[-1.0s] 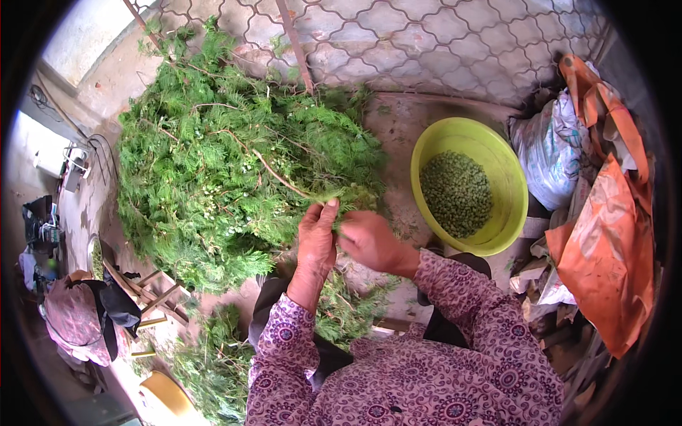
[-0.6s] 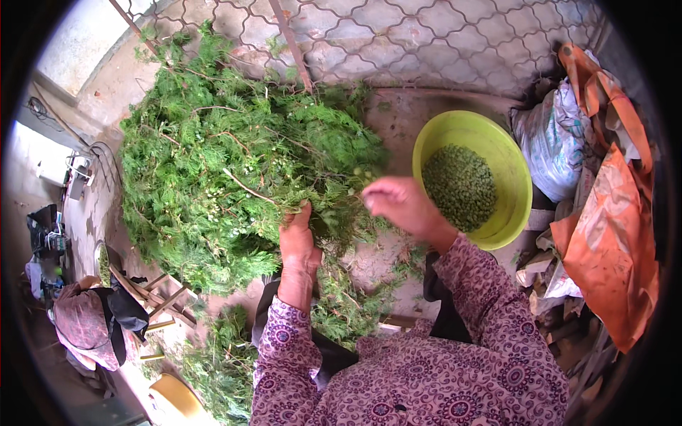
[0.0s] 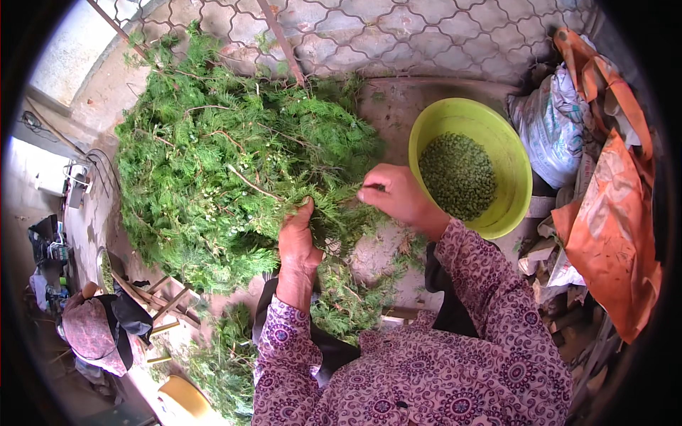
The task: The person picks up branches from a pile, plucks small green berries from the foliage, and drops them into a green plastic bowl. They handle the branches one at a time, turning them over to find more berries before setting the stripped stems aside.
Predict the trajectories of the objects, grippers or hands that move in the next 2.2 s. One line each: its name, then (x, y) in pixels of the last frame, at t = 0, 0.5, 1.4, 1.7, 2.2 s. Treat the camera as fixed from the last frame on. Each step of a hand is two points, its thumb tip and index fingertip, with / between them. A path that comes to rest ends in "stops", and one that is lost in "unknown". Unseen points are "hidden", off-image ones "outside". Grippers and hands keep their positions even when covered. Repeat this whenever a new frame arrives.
green cypress branch with berries: (318, 202) (311, 197) (312, 200) (310, 198) (297, 193)
left hand: (308, 198)/(313, 197) (281, 195)/(291, 190) (286, 194)/(300, 188) (284, 197)/(297, 190) (260, 197)/(272, 189)
right hand: (367, 193)/(369, 192) (367, 213)/(360, 206) (345, 231)/(345, 216) (346, 220)/(349, 215) (357, 213)/(352, 210)

